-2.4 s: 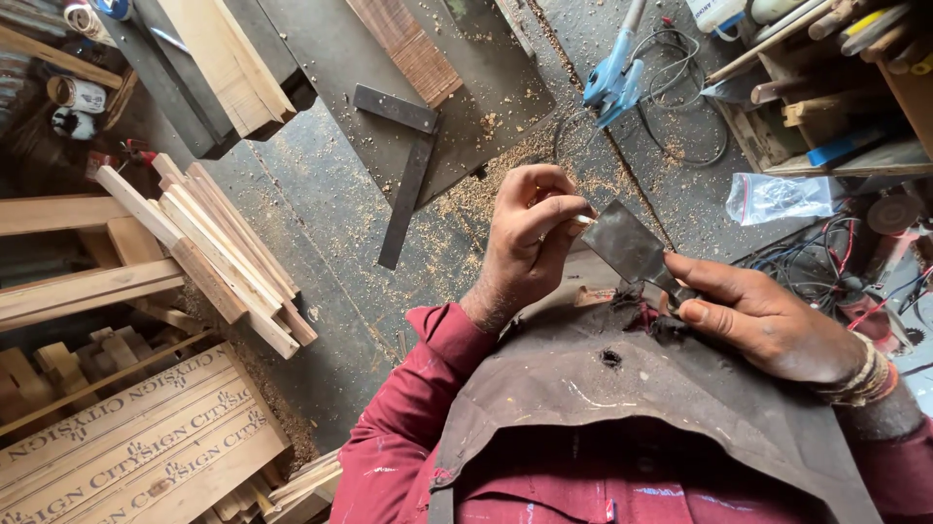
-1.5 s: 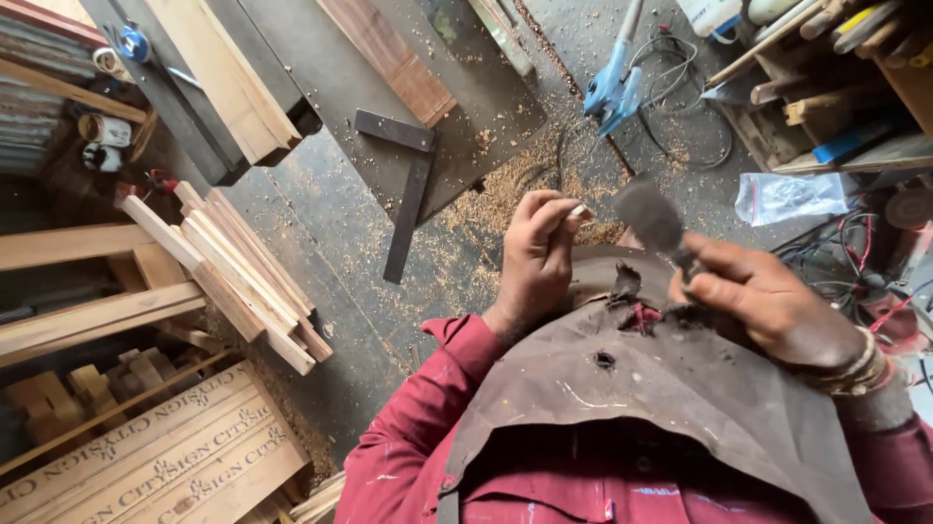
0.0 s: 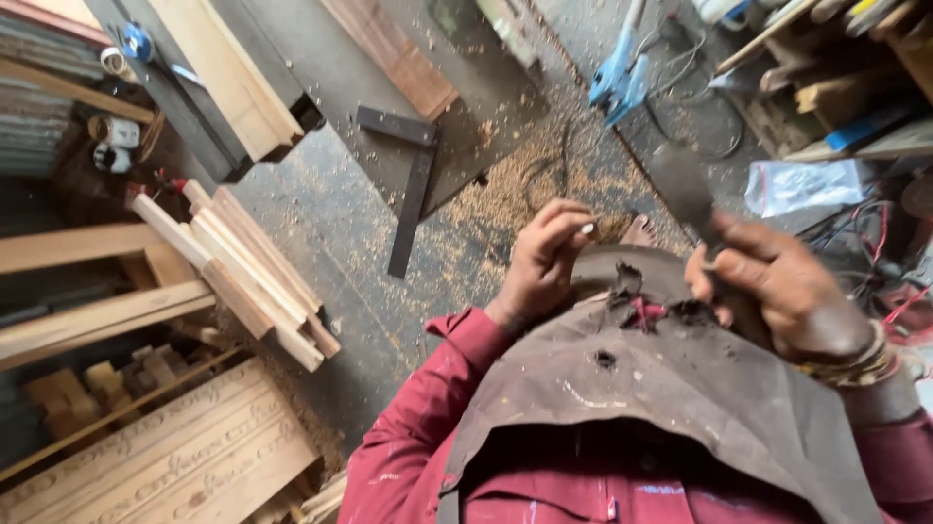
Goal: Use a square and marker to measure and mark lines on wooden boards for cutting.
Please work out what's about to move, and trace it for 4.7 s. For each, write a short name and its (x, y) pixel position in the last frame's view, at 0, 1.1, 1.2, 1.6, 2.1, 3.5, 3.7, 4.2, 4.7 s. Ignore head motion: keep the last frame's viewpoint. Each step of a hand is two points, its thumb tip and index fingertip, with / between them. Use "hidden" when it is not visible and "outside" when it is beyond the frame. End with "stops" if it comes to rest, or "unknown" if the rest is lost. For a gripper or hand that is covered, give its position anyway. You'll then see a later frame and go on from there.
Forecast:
wide-bladed steel chisel: (706, 226) (847, 77) (838, 66) hidden hidden hidden hidden hidden hidden
small glue bottle with white nozzle and red-yellow label: (582, 230) (496, 258) (492, 259) (489, 251) (491, 262) (309, 281) (305, 285) (304, 299) (305, 293)
left hand: (584, 235)/(592, 224) (500, 256)/(514, 259) (495, 258)/(508, 261) (494, 249)/(509, 251) (485, 268)/(513, 254) (124, 213)/(139, 208) (101, 189)/(116, 186) stops
right hand: (727, 252)/(689, 210) (828, 87)/(870, 55) (887, 36)/(914, 24) (836, 11)/outside (550, 241)/(542, 231) (300, 280)/(312, 272) (298, 281)/(310, 277) (298, 295)/(306, 293) (297, 293)/(309, 288)

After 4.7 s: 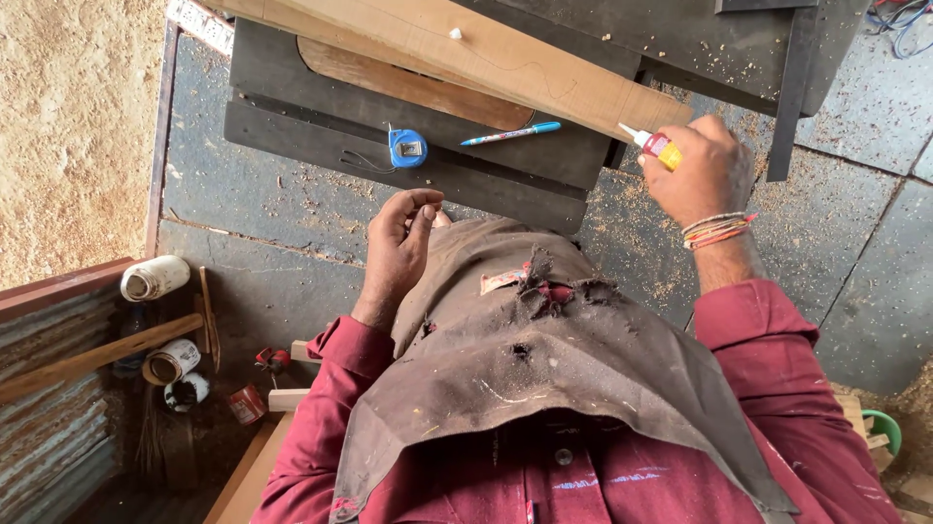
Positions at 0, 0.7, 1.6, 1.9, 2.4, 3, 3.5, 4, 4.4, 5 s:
small glue bottle with white nozzle and red-yellow label: (657, 147) (654, 134) (633, 122) (677, 122) (647, 143) (628, 138) (618, 133) (615, 135) (622, 128) (644, 137)
right hand: (644, 160)/(661, 137) (638, 150)/(655, 129) (627, 144)/(652, 121) (660, 136)/(664, 112) (631, 156)/(652, 123) (614, 158)/(633, 126) (613, 151)/(626, 134) (607, 149)/(617, 130) (614, 143)/(625, 123) (638, 152)/(646, 132)

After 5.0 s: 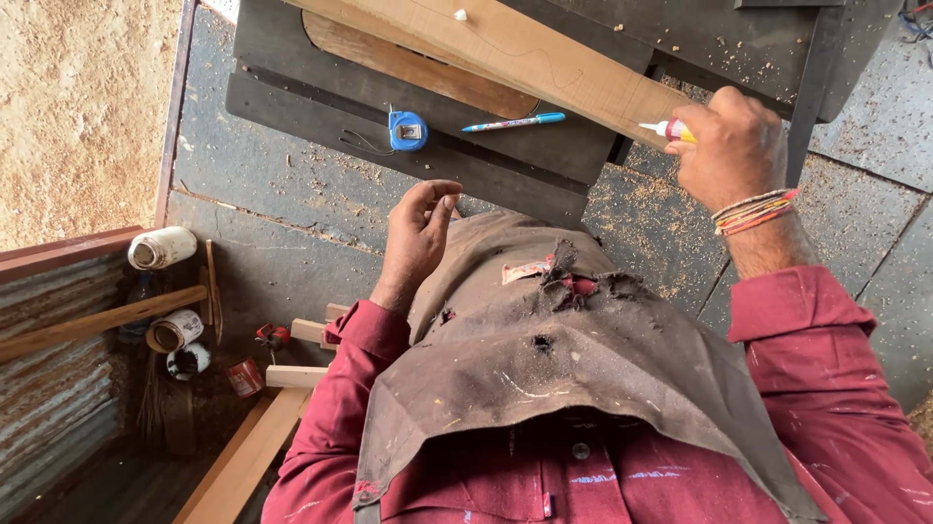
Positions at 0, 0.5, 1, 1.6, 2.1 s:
small glue bottle with white nozzle and red-yellow label: (676, 131) (682, 130) (708, 114) (695, 116) (668, 109)
left hand: (452, 195)/(455, 187) (451, 195)/(456, 187) (457, 195)/(461, 188) (472, 188)/(475, 180) (502, 201)/(502, 194)
right hand: (670, 146)/(679, 125) (674, 147)/(686, 122) (696, 133)/(712, 110) (690, 131)/(704, 114) (645, 126)/(667, 91)

